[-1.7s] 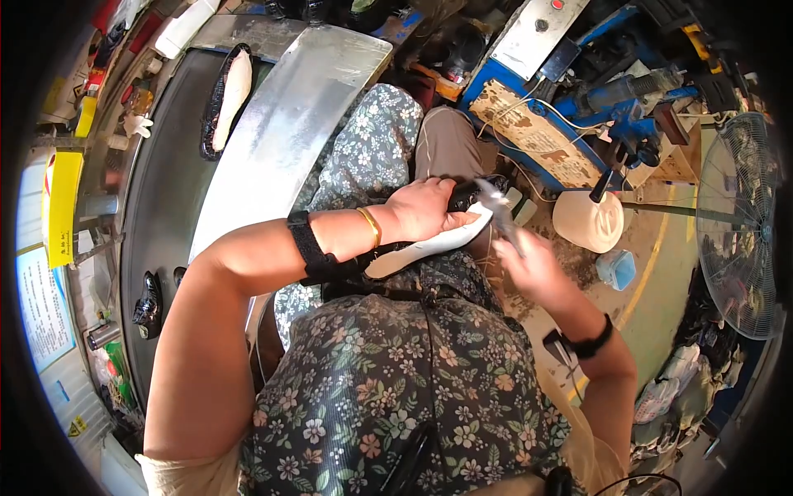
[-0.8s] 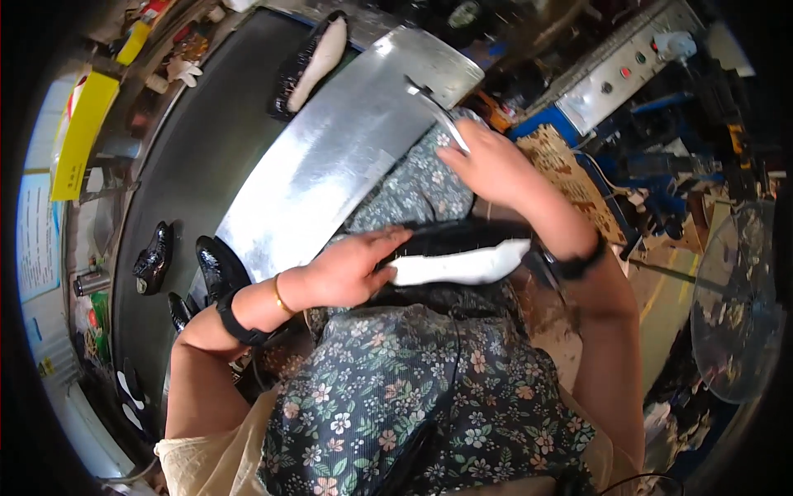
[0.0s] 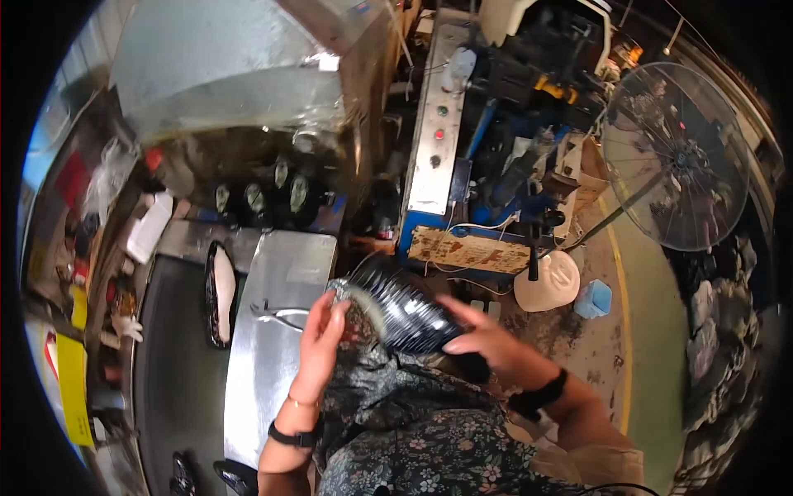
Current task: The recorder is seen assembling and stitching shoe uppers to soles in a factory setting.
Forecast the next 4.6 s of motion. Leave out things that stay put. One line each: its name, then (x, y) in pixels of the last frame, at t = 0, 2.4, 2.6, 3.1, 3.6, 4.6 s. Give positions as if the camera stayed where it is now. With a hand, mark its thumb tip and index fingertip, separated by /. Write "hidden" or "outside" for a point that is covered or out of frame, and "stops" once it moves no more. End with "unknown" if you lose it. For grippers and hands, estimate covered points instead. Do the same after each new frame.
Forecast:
glossy black shoe with white insole: (399, 310) hidden hidden hidden hidden (548, 146)
glossy black shoe with white insole: (221, 294) (266, 290) (307, 216) (254, 200) stops
glossy black shoe with white insole: (238, 477) (238, 477) (238, 477) (238, 477) (263, 477) (350, 376)
left hand: (340, 321)/(339, 303) (232, 292)/(237, 276) (271, 320)/(248, 304) (246, 362)/(230, 350) (254, 451)/(232, 446) (306, 313)/(327, 306)
right hand: (453, 348)/(439, 299) (301, 302)/(279, 312) (319, 241)/(318, 215) (249, 231)/(254, 205) (324, 335)/(317, 329) (333, 324)/(334, 303)

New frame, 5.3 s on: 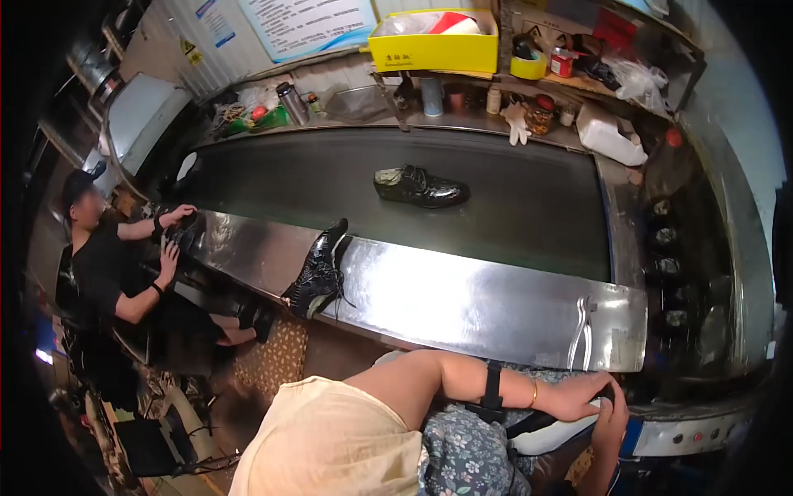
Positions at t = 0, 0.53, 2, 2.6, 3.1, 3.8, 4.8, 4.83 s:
metal lasting pliers: (581, 332) (581, 332) (581, 332) (581, 332) (584, 316) (554, 475) (552, 488) (551, 489)
glossy black shoe with white insole: (555, 428) (564, 424) (562, 422) (527, 462) (529, 450) (533, 459) stops
left hand: (593, 410)/(610, 382) (597, 402)/(624, 386) (560, 400)/(570, 376) (519, 466)/(530, 454) (524, 452)/(545, 442) (530, 460)/(546, 445) (537, 468)/(545, 452) (543, 466)/(545, 452)
right hand: (607, 403)/(613, 383) (566, 430)/(564, 425) (555, 417)/(575, 409) (540, 465)/(548, 461) (569, 336)/(583, 333) (538, 492)/(536, 495) stops

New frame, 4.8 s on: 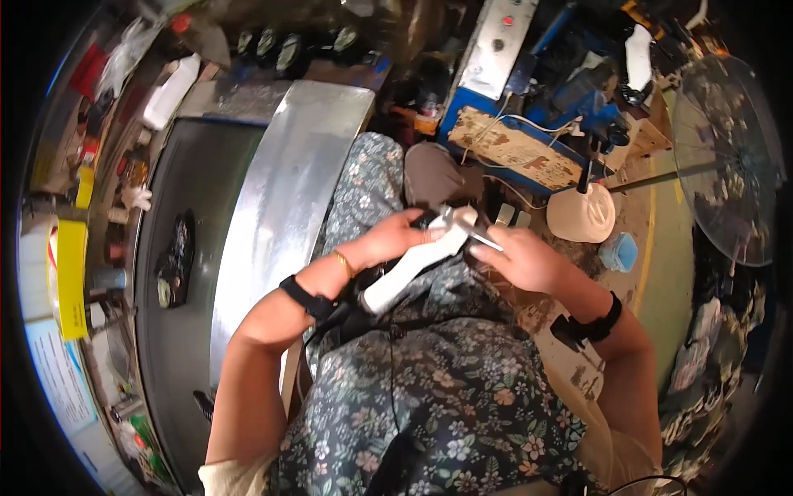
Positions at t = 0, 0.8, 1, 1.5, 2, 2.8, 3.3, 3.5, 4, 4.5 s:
metal lasting pliers: (472, 231) (401, 225) (391, 223) (353, 226) (297, 162) stops
glossy black shoe with white insole: (637, 62) (637, 62) (637, 62) (637, 62) (637, 62) (640, 53) (471, 110) (411, 214) (320, 79) hidden
glossy black shoe with white insole: (415, 260) (397, 261) (395, 262) (344, 264) (260, 231) (266, 224) (266, 224) (266, 224) (263, 227) (517, 155)
left hand: (442, 234)/(435, 224) (395, 283)/(373, 255) (396, 281)/(384, 259) (354, 285)/(357, 261) (321, 299)/(298, 271) (346, 284)/(349, 274) (364, 108)/(405, 103) (386, 180)/(400, 176) (266, 213)/(225, 214) (432, 135)/(451, 141)
right hand: (474, 250)/(486, 246) (443, 235)/(460, 255) (419, 252)/(444, 257) (394, 243)/(407, 246) (346, 184)/(334, 162) (612, 78)/(642, 59) (485, 251)/(549, 149) (500, 196)/(433, 178) (334, 71)/(337, 59) (482, 233)/(524, 154)

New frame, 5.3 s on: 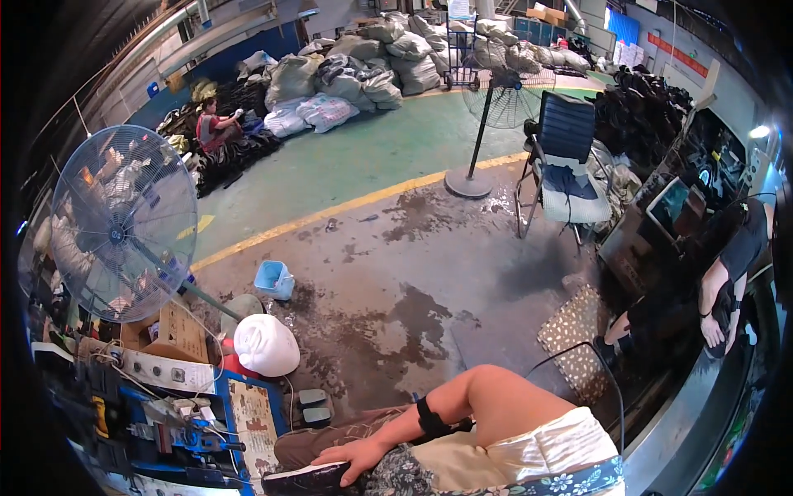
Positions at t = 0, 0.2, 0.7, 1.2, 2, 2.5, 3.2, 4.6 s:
glossy black shoe with white insole: (310, 479) (312, 482) outside (122, 405) (130, 395) (130, 407) (115, 375) hidden
left hand: (249, 478)/(262, 462) (254, 479)/(268, 463) outside outside outside outside outside outside
right hand: (347, 484)/(311, 462) (351, 486)/(313, 462) (293, 489)/(261, 469) (138, 420)/(117, 403) (136, 411)/(119, 394) (141, 428)/(121, 412) (131, 397)/(113, 391) unknown

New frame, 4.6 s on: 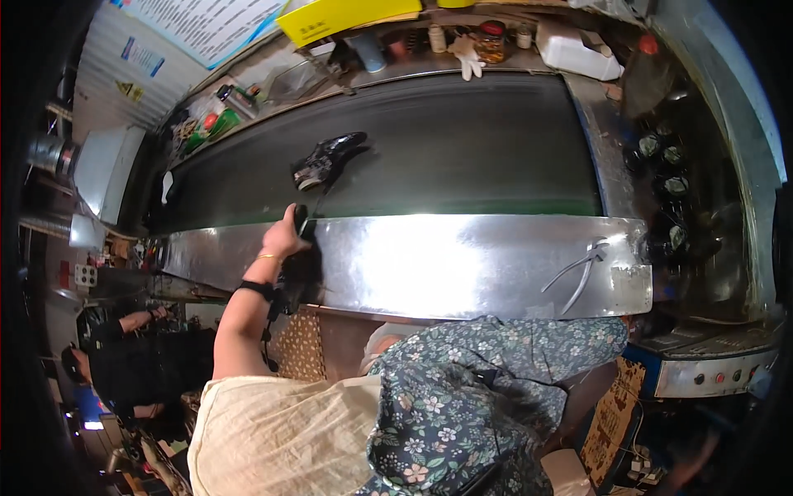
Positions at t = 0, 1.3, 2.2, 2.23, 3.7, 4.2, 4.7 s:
glossy black shoe with white insole: (297, 254) (570, 389) (568, 391) (568, 391) (573, 373) (568, 390) (570, 383)
left hand: (307, 240)/(294, 214) (613, 336)/(610, 352) (582, 360)/(600, 343) (582, 360)/(599, 343) (592, 320)/(573, 312) (609, 343)/(609, 332) (605, 355)/(606, 336)

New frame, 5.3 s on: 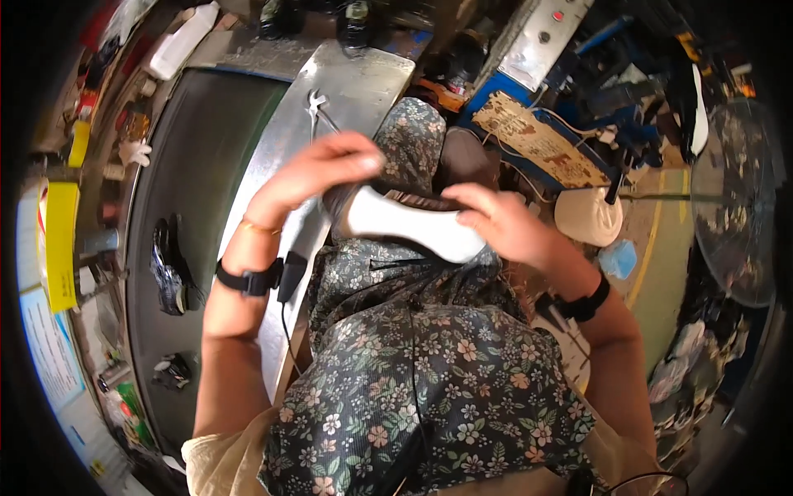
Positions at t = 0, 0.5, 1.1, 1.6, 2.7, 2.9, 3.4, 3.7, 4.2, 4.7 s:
metal lasting pliers: (320, 117) (320, 117) (318, 112) (506, 232) (492, 240) (494, 230) (410, 96) (315, 110) stops
glossy black shoe with white insole: (694, 114) (694, 114) (694, 114) (694, 114) (694, 114) (694, 114) (694, 114) (694, 114) (693, 96) (438, 117)
glossy black shoe with white insole: (409, 223) (385, 242) (319, 256) (435, 251) (441, 256) (431, 250) (327, 200) (266, 181) stops
left hand: (388, 168)/(398, 157) (409, 242)/(420, 234) (311, 257)/(320, 243) (451, 250)/(457, 228) (466, 247)/(461, 228) (451, 249)/(455, 228) (344, 199)/(332, 170) (324, 227)/(325, 198) (373, 218)/(377, 199) (373, 66)/(413, 76)
right hand: (457, 215)/(449, 193) (422, 212)/(425, 207) (322, 143)/(332, 125) (519, 260)/(525, 266) (503, 274)/(512, 271) (493, 253)/(501, 254) (426, 150)/(434, 143) (371, 129)/(366, 102) (683, 118)/(702, 111) (489, 179)/(507, 91)

